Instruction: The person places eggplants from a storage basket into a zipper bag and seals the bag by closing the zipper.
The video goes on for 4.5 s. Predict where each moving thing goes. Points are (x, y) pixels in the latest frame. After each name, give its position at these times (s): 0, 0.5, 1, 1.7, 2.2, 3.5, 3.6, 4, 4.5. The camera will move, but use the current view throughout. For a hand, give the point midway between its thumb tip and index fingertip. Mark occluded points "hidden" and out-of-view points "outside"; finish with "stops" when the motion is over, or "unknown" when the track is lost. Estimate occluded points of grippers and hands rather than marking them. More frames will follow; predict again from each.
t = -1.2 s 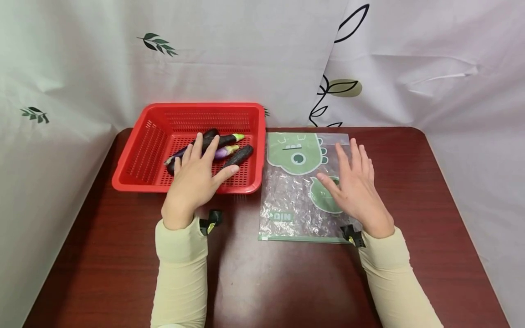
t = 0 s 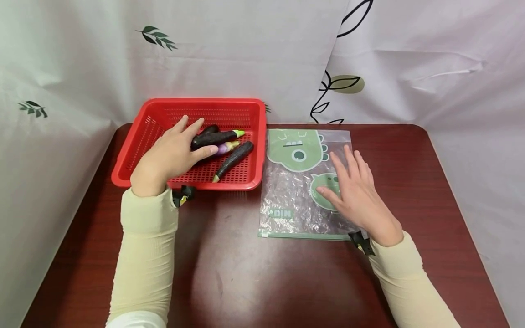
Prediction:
right hand: (324, 172) (322, 179) (318, 188) (310, 209) (309, 222) (313, 234) stops

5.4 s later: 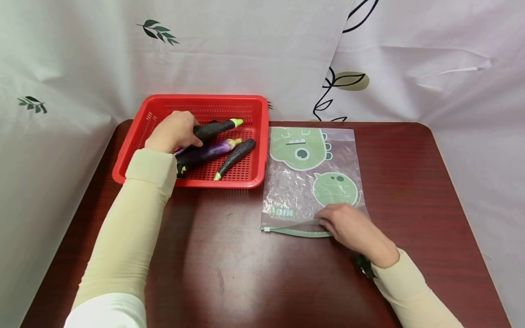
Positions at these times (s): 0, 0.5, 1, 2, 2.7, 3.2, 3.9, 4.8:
dark eggplant with bright green stem: (213, 129) (212, 122) (214, 123) (221, 129) (228, 140) (235, 152) (255, 167) (274, 190)
clear zipper bag with green cartoon print: (313, 179) (314, 176) (314, 175) (314, 172) stops
left hand: (194, 140) (194, 139) (196, 139) (202, 142) (207, 151) (212, 164) (227, 179) (252, 199)
right hand: (316, 224) (317, 216) (320, 216) (315, 209) (316, 208) (315, 208) (314, 202) (311, 200)

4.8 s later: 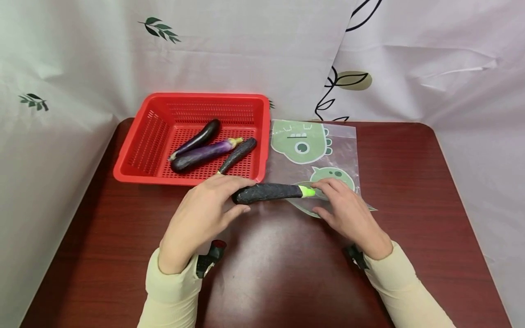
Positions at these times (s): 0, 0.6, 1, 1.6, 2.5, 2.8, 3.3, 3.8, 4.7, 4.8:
dark eggplant with bright green stem: (272, 191) (277, 196) (280, 195) (282, 193) (285, 196) (285, 197) (287, 196) (289, 194) (294, 190) (294, 190)
left hand: (250, 200) (256, 202) (260, 201) (262, 198) (264, 193) (265, 193) (269, 194) (272, 193) (280, 191) (281, 191)
right hand: (310, 200) (313, 193) (317, 187) (318, 185) (317, 186) (318, 186) (318, 184) (318, 181) stops

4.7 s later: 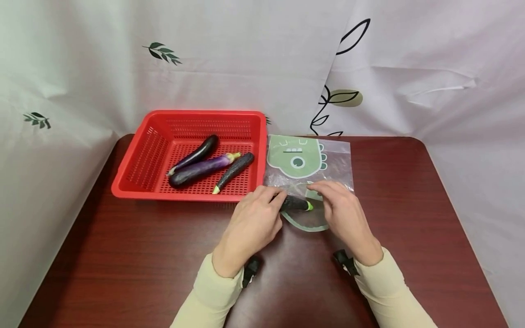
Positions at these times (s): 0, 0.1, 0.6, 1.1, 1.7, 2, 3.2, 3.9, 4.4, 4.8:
dark eggplant with bright green stem: (290, 202) (291, 202) (297, 200) (303, 200) (307, 201) (310, 203) stops
left hand: (277, 203) (278, 203) (284, 203) (289, 204) (298, 211) (303, 216) (295, 211) (258, 190) (236, 174) (211, 160)

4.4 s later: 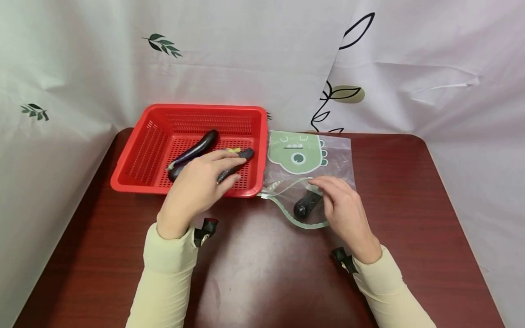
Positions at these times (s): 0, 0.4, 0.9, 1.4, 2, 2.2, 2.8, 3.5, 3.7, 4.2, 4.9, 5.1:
purple eggplant with pale stem: (185, 168) (185, 168) (185, 168) (185, 168) (185, 168) (185, 168) (185, 168) (205, 162) stops
left hand: (237, 170) (212, 155) (203, 142) (195, 135) (191, 138) (191, 144) (189, 155) (188, 164) (187, 165) (189, 169) stops

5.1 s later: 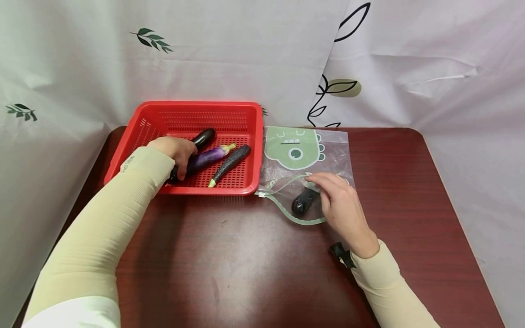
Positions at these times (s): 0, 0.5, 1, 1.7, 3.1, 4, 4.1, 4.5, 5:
purple eggplant with pale stem: (200, 160) (199, 159) (196, 155) (192, 148) (192, 144) (199, 147) (200, 147) (201, 153) (208, 160)
left hand: (180, 170) (178, 167) (177, 163) (173, 156) (172, 151) (175, 156) (176, 157) (176, 162) (181, 170)

